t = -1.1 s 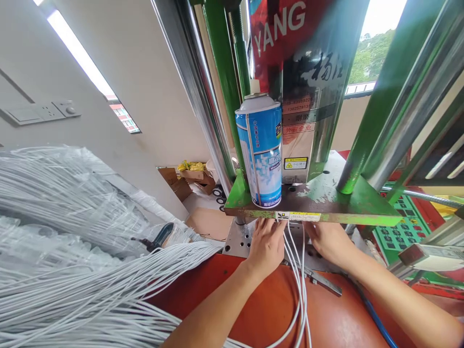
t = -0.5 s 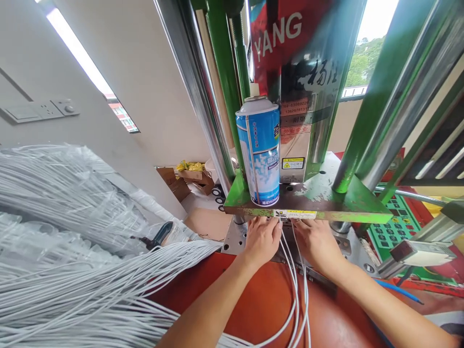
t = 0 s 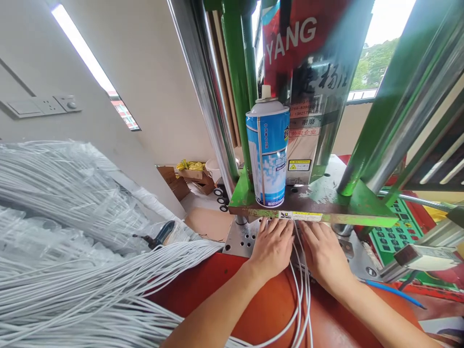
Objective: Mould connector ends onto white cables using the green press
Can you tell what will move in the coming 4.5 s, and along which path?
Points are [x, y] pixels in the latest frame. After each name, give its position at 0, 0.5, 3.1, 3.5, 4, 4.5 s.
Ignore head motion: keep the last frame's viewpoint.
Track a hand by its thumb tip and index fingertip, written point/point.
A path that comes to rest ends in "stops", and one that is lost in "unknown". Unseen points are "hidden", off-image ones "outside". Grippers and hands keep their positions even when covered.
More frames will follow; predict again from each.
bunch of four white cables: [300, 266] [302, 275] [275, 257] stops
bunch of four white cables: hidden hidden hidden [293, 343] outside outside
left hand: [292, 238]/[295, 222] [287, 237]/[291, 225] [346, 326]/[336, 324] [240, 295]/[243, 285] outside outside
right hand: [304, 238]/[296, 222] [294, 235]/[286, 224] outside [305, 344]/outside unknown

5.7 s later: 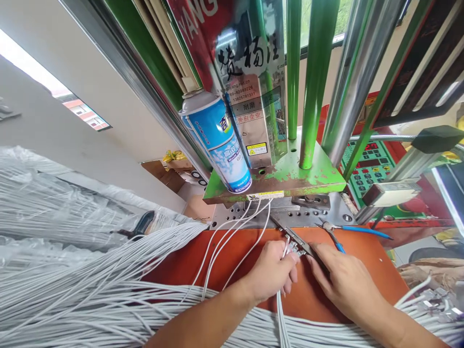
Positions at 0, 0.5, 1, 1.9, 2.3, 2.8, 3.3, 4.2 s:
metal connector holder bar: [296, 239] [299, 239] [297, 240] [294, 237] [295, 239] [293, 238] [296, 243] [292, 249]
left hand: [302, 255]/[297, 270] [307, 251]/[303, 261] [299, 248]/[299, 261] [277, 234]/[280, 248] [283, 239]/[284, 253] [275, 232]/[275, 244] [278, 231]/[275, 247] [287, 263]/[285, 268]
right hand: [310, 258]/[312, 259] [314, 256]/[315, 258] [314, 263]/[310, 257] [316, 256]/[311, 249] [311, 259]/[308, 255] [314, 258]/[311, 254] [311, 266]/[306, 262] [308, 269]/[301, 269]

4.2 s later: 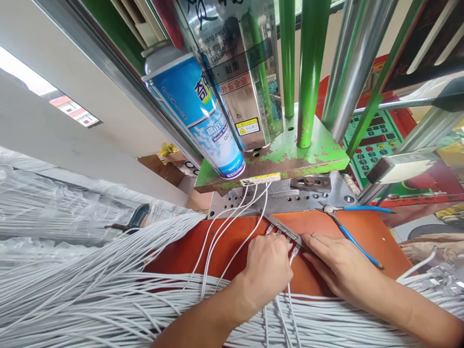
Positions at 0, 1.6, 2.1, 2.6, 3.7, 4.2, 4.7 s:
bunch of four white cables: [243, 208] [255, 196] [260, 193] [257, 195] [305, 291] [277, 294] outside
metal connector holder bar: hidden hidden hidden hidden [282, 218] [295, 219] [295, 219]
left hand: [286, 247]/[285, 252] [267, 208]/[248, 187] [276, 179]/[273, 189] [275, 182]/[272, 189] [288, 345]/[282, 345] [238, 293]/[259, 279] [286, 344]/[300, 345]
right hand: [308, 252]/[301, 252] [304, 179]/[303, 174] unknown

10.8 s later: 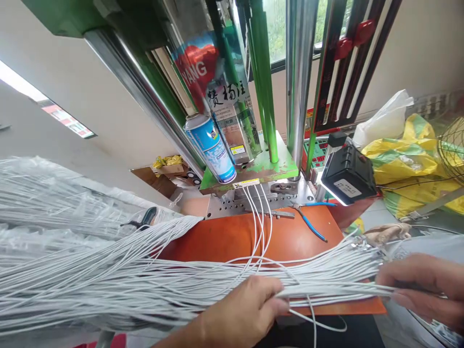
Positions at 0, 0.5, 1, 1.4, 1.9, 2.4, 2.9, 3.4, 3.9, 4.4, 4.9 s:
bunch of four white cables: [334, 292] [311, 265] [270, 231] [265, 235] [263, 236] [258, 236] [260, 238] [258, 239] [256, 240] [255, 239] [256, 245]
metal connector holder bar: [276, 214] [276, 214] [282, 213] [276, 218] [273, 219] [274, 216] [274, 218] [273, 217] [273, 220] [271, 217] [273, 224]
left hand: [296, 307]/[299, 323] [323, 266]/[315, 281] [286, 213]/[287, 223] [280, 223]/[278, 231] [279, 223]/[278, 234] [266, 219]/[268, 229] [271, 220]/[272, 231] unknown

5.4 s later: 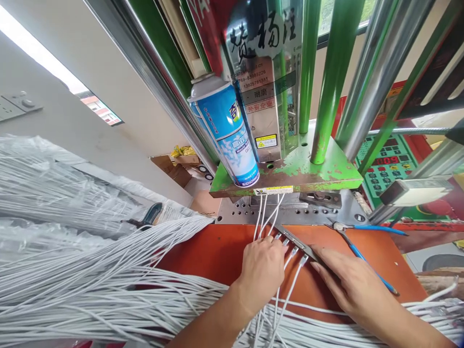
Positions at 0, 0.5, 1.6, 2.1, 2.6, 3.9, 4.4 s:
bunch of four white cables: [267, 213] [267, 213] [270, 213] [272, 206] [270, 200] [270, 258] [133, 199]
metal connector holder bar: hidden hidden hidden hidden hidden [297, 221] [302, 247]
left hand: [283, 247]/[280, 255] [282, 247]/[282, 254] [282, 198]/[282, 208] [281, 197]/[283, 208] [280, 190]/[278, 196] [261, 338]/[263, 338] [119, 213]/[152, 205]
right hand: [315, 267]/[306, 257] [314, 270]/[307, 264] [316, 258]/[308, 250] unknown

